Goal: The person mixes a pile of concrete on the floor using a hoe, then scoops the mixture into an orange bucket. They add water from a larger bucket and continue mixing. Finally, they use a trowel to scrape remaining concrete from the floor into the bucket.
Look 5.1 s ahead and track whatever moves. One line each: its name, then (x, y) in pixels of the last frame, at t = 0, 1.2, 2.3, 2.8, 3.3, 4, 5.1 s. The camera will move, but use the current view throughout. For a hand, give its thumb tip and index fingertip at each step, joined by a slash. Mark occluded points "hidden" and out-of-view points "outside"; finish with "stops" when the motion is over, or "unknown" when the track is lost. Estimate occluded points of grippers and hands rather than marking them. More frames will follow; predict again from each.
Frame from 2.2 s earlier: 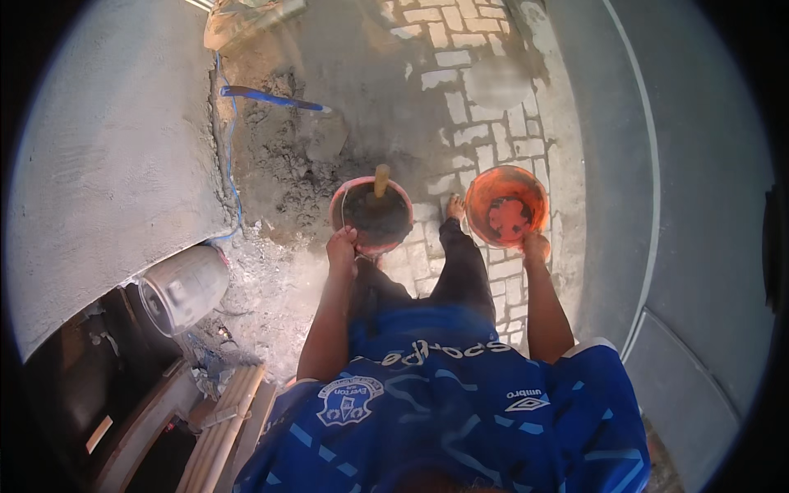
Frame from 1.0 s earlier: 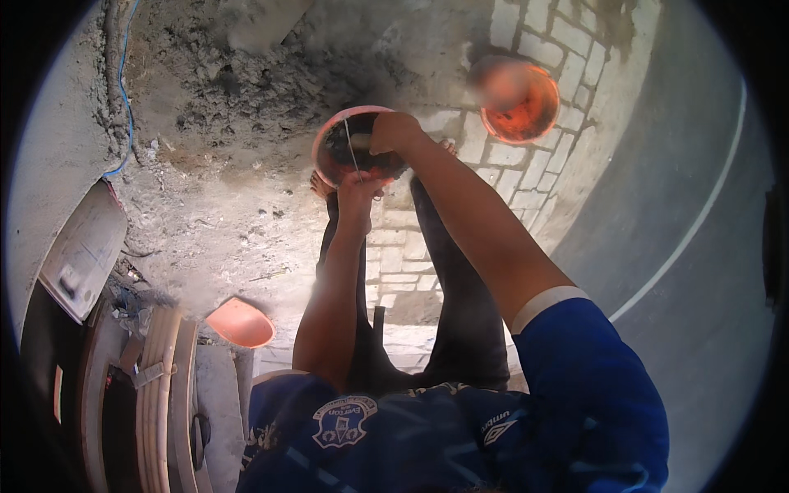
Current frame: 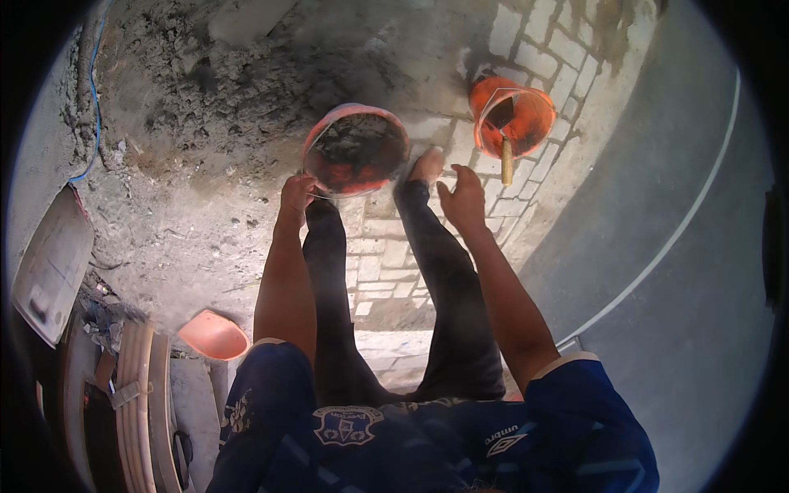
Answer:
cement-stained orange bucket: (356, 150) (345, 67) (339, 14) (342, 14) outside outside outside
left hand: (313, 178)/(315, 176) (349, 257)/(346, 256) (342, 233)/(336, 228) (336, 234)/(330, 230) (331, 230)/(326, 229) (335, 225)/(326, 224) (336, 216)/(329, 214)
right hand: (440, 185)/(455, 166) (444, 55)/(428, 72) (439, 14)/outside (410, 15)/(399, 3) outside outside (456, 20)/(457, 10)

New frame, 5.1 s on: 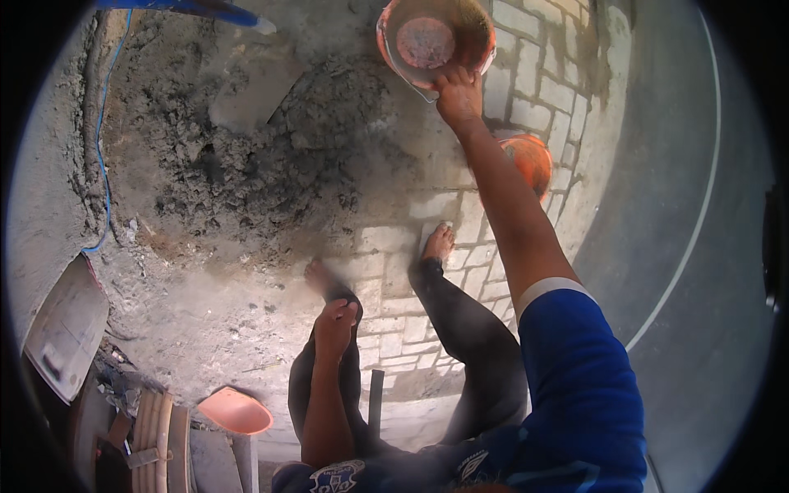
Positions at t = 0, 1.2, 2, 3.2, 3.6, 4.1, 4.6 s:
blue-handled hoe: (222, 12) (197, 156) (283, 20) (344, 180) outside (265, 12) (311, 163)
left hand: (352, 307)/(345, 304) (104, 377)/(85, 339) (211, 273)/(211, 263) (300, 393)/(301, 379) (208, 138)/(213, 129) (219, 222)/(213, 216) (327, 414)/(328, 402)
right hand: (442, 91)/(442, 80) (244, 189)/(266, 181) (135, 67)/(158, 46) (218, 250)/(236, 232) (164, 5)/outside (176, 61)/(199, 38) (223, 272)/(238, 245)

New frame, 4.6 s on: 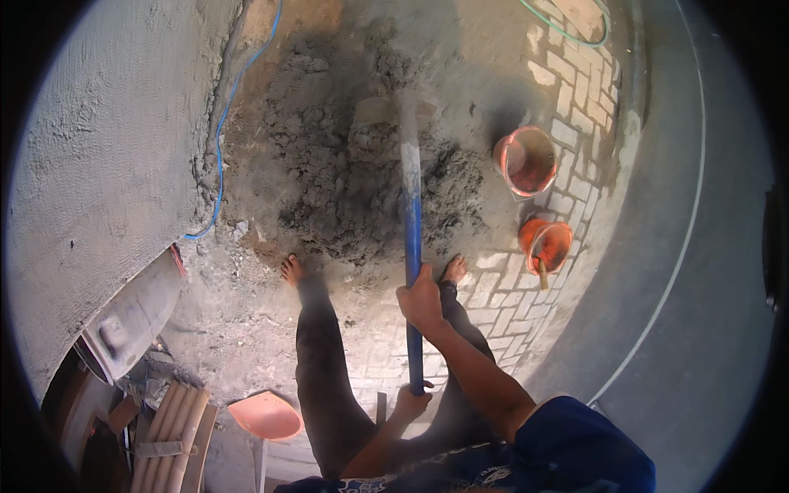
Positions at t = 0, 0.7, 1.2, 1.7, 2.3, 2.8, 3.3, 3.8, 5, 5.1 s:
blue-handled hoe: (413, 216) (402, 84) (405, 156) (428, 204) (324, 78) (401, 165) (432, 209) (310, 108) (427, 235) (402, 191)
left hand: (430, 394)/(431, 386) (442, 189)/(436, 183) (429, 336)/(425, 328) (411, 368)/(411, 360) (392, 239)/(387, 234) (435, 344)/(430, 341) (420, 369)/(420, 361) (416, 259)/(409, 256) (418, 394)/(416, 384) (406, 353)/(404, 343)
right hand: (406, 285)/(419, 270) (401, 65)/(408, 64) (397, 189)/(413, 179) (398, 263)/(414, 247) (327, 111)/(342, 96) (394, 212)/(407, 198) (405, 273)/(419, 255) (324, 137)/(336, 122) (398, 302)/(411, 285) (374, 248)/(387, 230)

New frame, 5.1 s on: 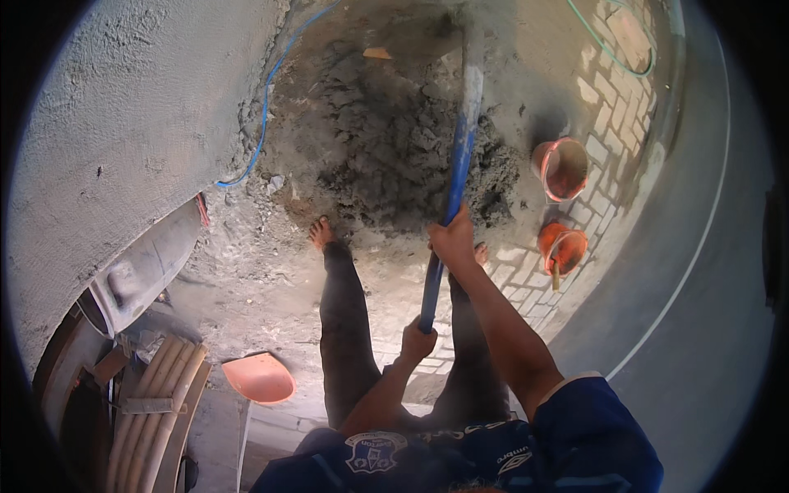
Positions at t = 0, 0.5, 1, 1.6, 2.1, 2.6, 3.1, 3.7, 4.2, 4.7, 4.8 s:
blue-handled hoe: (460, 173) (368, 97) (460, 211) (457, 52) (459, 114) (480, 239) (410, 82) (380, 135) (436, 193) (470, 266) (475, 277)
left hand: (432, 328)/(430, 318) (458, 268)/(451, 261) (443, 386)/(439, 382) (462, 223)/(459, 215) (484, 290)/(477, 284) (430, 400)/(428, 396) (427, 265)/(426, 255) (451, 302)/(446, 292) (489, 346)/(481, 344) (473, 400)/(472, 395) (466, 401)/(465, 395)
right hand: (431, 222)/(444, 207) (378, 132)/(391, 118) (438, 256)/(449, 243) (454, 86)/(463, 83) (448, 141)/(463, 132) (450, 277)/(464, 267) (405, 132)/(420, 119) (386, 168)/(402, 152) (433, 228)/(441, 212) (460, 309)/(468, 294) (462, 321)/(471, 307)

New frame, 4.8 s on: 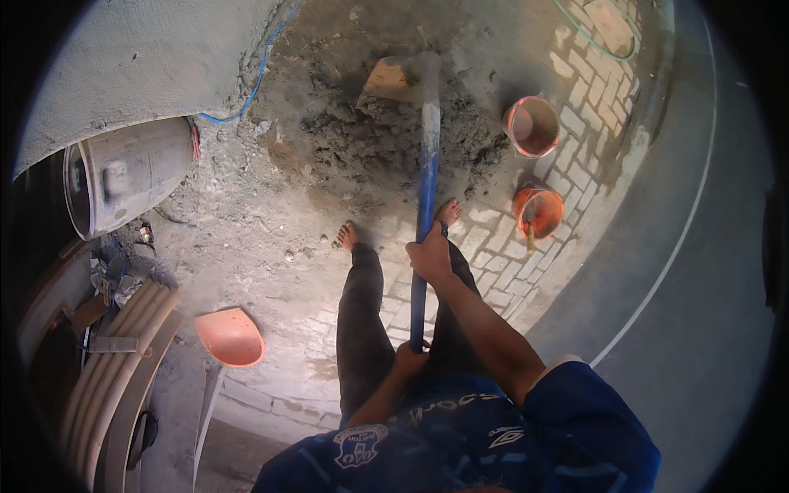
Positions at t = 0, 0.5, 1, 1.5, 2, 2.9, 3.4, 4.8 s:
cement-stained orange bucket: (531, 127) (531, 127) (531, 127) (531, 127) (524, 117) (352, 155) (48, 239) (93, 190)
blue-handled hoe: (427, 191) (417, 180) (414, 162) (401, 139) (398, 148) (496, 146) stops
left hand: (426, 351)/(426, 345) (415, 340)/(416, 332) (418, 330)/(414, 319) (395, 304)/(373, 288) (410, 307)/(387, 290) (243, 313)/(230, 301) (104, 259)/(117, 252) (100, 217)/(105, 227)
right hand: (416, 241)/(426, 230) (409, 218)/(419, 208) (418, 205)/(435, 197) (514, 168)/(515, 178) (525, 136)/(524, 138) (527, 248)/(545, 270) (53, 210)/(58, 203) (105, 169)/(105, 153)

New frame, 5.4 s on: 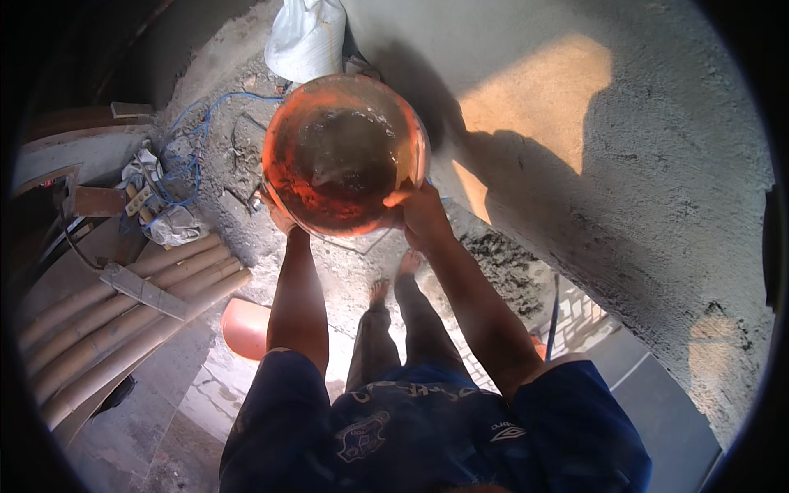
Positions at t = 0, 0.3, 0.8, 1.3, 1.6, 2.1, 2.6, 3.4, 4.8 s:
cement-stained orange bucket: (344, 155) (397, 234) (496, 361) (566, 356) (582, 350) (579, 344) (595, 364) (591, 368) (574, 333)
blue-handled hoe: (556, 302) (556, 302) (556, 302) (556, 302) (556, 302) (556, 302) (556, 302) (556, 302) (531, 316)
left hand: (280, 181)/(264, 187) (278, 166)/(259, 176) (407, 267)/(388, 250) (554, 314)/(550, 317) (568, 319)/(565, 324) (565, 318)/(560, 314) (576, 306)/(576, 299) (569, 305)/(582, 283) (486, 390)/(484, 370)
right hand: (390, 198)/(391, 180) (431, 285)/(429, 256) (491, 390)/(495, 377) (576, 402)/(583, 391) (594, 397)/(600, 386) (592, 392)/(598, 384) (596, 394)/(600, 386) (576, 384)/(576, 382) (530, 311)/(524, 310)

